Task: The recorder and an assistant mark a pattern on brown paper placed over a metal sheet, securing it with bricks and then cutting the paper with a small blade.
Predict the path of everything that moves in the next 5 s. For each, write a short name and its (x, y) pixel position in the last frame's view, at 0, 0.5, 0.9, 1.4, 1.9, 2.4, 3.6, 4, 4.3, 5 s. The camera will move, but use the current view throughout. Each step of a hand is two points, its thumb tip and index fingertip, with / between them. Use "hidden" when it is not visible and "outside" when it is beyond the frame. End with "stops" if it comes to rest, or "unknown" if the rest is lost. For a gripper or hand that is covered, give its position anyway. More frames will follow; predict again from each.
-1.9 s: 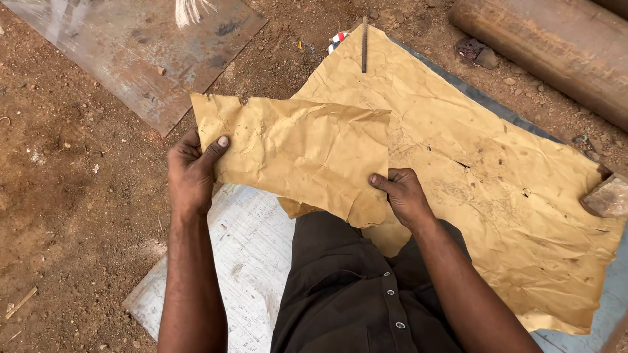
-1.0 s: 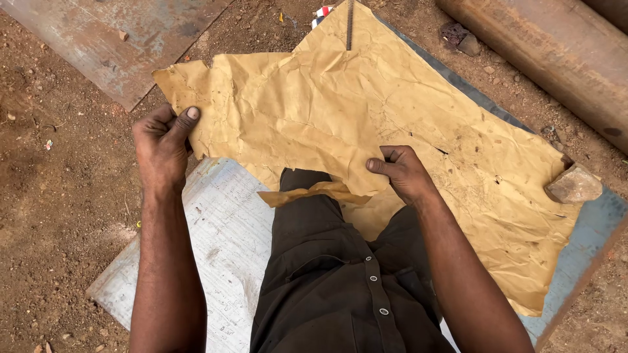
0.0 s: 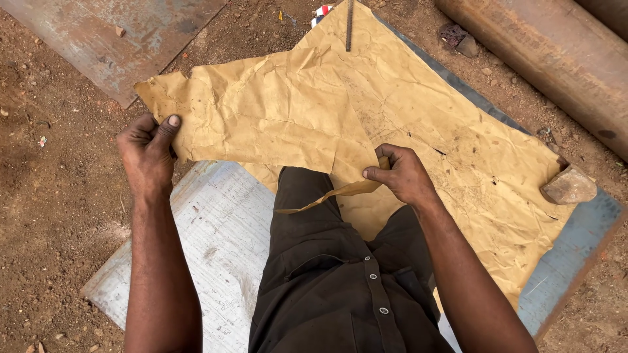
wide brown paper template: (257, 113) (260, 109) (268, 118) (180, 115) (182, 109) (193, 109) (278, 73) (318, 90) (320, 111) (307, 138)
narrow curved brown paper strip: (339, 191) (353, 191) (356, 198) (435, 154) (442, 180) (435, 182) (357, 165) (360, 167) (362, 168) (376, 174)
left hand: (175, 118)/(177, 131) (178, 122)/(179, 124) (190, 134)/(193, 138) (168, 130)/(170, 139) (166, 129)/(171, 141) (167, 128)/(167, 142) (267, 85)/(270, 85) (319, 85)/(317, 89) (298, 117)/(295, 122) (267, 152)/(260, 155)
right hand: (363, 174)/(378, 173) (374, 157)/(372, 154) (377, 166)/(376, 162) (423, 178)/(424, 163) (449, 193)/(492, 129) (457, 163)/(481, 137) (387, 189)/(382, 189) (373, 184)/(351, 195) (359, 186)/(363, 192) (389, 190)/(400, 179)

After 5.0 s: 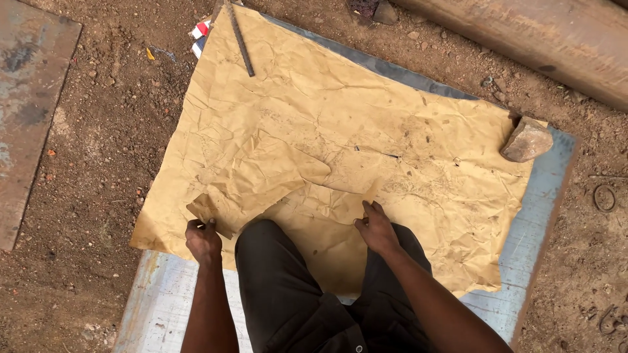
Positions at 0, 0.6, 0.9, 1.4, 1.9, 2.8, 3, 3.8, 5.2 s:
wide brown paper template: (253, 178) (254, 185) (259, 186) (259, 186) (257, 184) (231, 174) hidden hidden (188, 244)
narrow curved brown paper strip: (339, 204) (366, 211) (370, 217) (367, 226) (368, 214) (428, 239) (436, 242) (447, 220) (365, 153)
left hand: (213, 218)/(207, 223) (219, 233)/(208, 226) (322, 234)/(311, 223) (335, 249)/(336, 241) (240, 218)/(232, 219) (228, 223)/(222, 219) unknown
right hand: (357, 221)/(365, 201) (385, 217)/(400, 200) (382, 219)/(399, 201) (388, 219)/(387, 196) (404, 219)/(399, 212) (431, 280)/(432, 272) (433, 287)/(434, 279) (445, 261)/(446, 248) (392, 186)/(398, 170)

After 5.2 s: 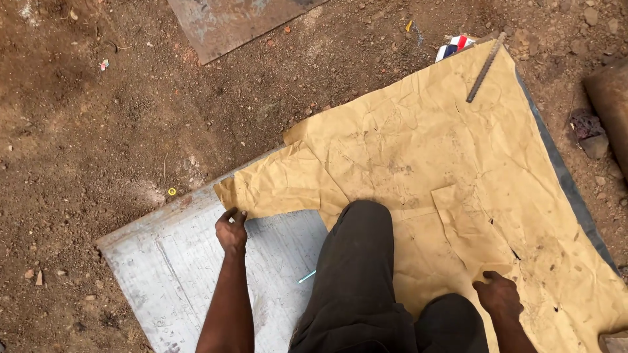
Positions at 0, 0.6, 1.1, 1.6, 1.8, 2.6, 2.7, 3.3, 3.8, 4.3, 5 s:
wide brown paper template: (280, 183) (271, 192) (277, 201) (270, 206) (268, 207) (274, 203) (274, 203) (273, 204) (274, 201) (273, 203) (277, 206)
narrow curved brown paper strip: (471, 233) (443, 208) stops
left hand: (244, 213)/(234, 210) (242, 217)/(234, 217) (242, 222)/(238, 220) (234, 224)/(232, 223) (231, 226)/(228, 226) (273, 198)/(266, 183) (294, 190)/(277, 177) (291, 198)/(273, 183) (287, 199)/(270, 179) (285, 200)/(267, 181) (287, 204)/(264, 182)
right hand: (474, 278)/(485, 269) (307, 203)/(303, 177) (295, 195)/(296, 172) (292, 198)/(288, 169) (288, 200)/(284, 172) (293, 198)/(288, 170) (294, 199)/(288, 170) (291, 200)/(288, 170) (291, 200)/(288, 170) (290, 200)/(286, 172) (298, 203)/(292, 174)

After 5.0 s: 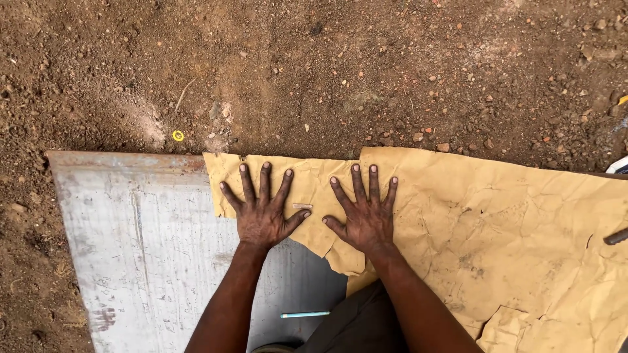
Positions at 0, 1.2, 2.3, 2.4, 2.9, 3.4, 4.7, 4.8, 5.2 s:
wide brown paper template: (289, 199) (313, 199) (311, 198) (308, 198) (310, 198) (312, 195) (305, 191) (310, 187) (322, 196)
left hand: (309, 213)/(289, 171) (307, 200)/(279, 162) (307, 202)/(280, 164) (306, 202)/(277, 164) (305, 202)/(275, 165) (307, 197)/(277, 159) (344, 220)/(328, 178) stops
right hand: (323, 218)/(333, 177) (349, 224)/(351, 190) (342, 220)/(349, 171) (342, 219)/(349, 171) (341, 220)/(347, 172) (340, 222)/(341, 177) (341, 222)/(346, 177) stops

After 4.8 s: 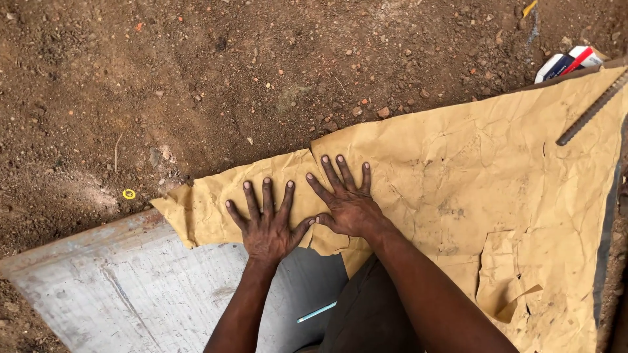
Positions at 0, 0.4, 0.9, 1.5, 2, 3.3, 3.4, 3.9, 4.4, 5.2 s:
wide brown paper template: (253, 201) (256, 201) (258, 209) (254, 196) (254, 195) (239, 190) stops
left hand: (315, 220)/(291, 183) (313, 220)/(293, 184) (313, 218)/(289, 177) (306, 202)/(282, 162) (311, 201)/(288, 159) (317, 191)/(292, 162) (322, 193)/(302, 159) (327, 189)/(315, 158) (314, 222)/(301, 192) (192, 308)/(177, 282)
right hand: (312, 223)/(309, 178) (314, 224)/(309, 177) (320, 227)/(315, 189) (316, 247)/(320, 204) (316, 255)/(314, 212) (316, 257)/(311, 215) (317, 256)/(312, 216) (318, 251)/(315, 210) (315, 245)/(314, 202) (313, 238)/(315, 188)

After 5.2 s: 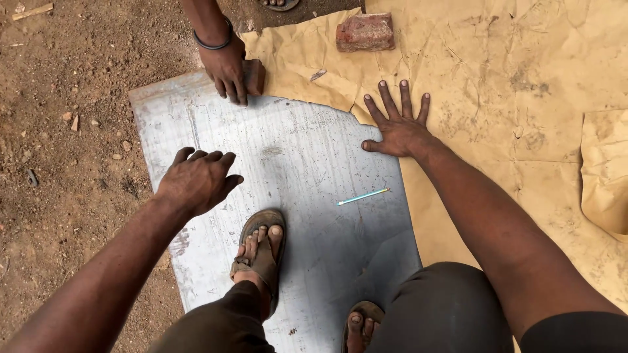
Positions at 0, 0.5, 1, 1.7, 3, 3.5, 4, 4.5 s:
narrow curved brown paper strip: (605, 172) (605, 172) (605, 172) (605, 172) (605, 172) (605, 172) (605, 172) outside
small dark red brick piece: (252, 76) (227, 88) (212, 48) (240, 63) (236, 42) stops
light blue pencil: (364, 196) (364, 196) (364, 196) (364, 196) (364, 196) (364, 196) (364, 196) (367, 175)
left hand: (243, 180)/(230, 161) (247, 113)/(257, 67) (230, 77)/(220, 27) (262, 81)/(260, 45) (378, 151)/(371, 115) (383, 156)/(371, 113) (402, 153)/(389, 119) (353, 183)/(355, 176)
right hand: (362, 149)/(367, 98) (360, 153)/(364, 100) (361, 154)/(368, 103) (364, 160)/(373, 109) (383, 195)/(383, 151) (380, 196)/(377, 159) (510, 161)/(541, 126) (591, 168)/outside

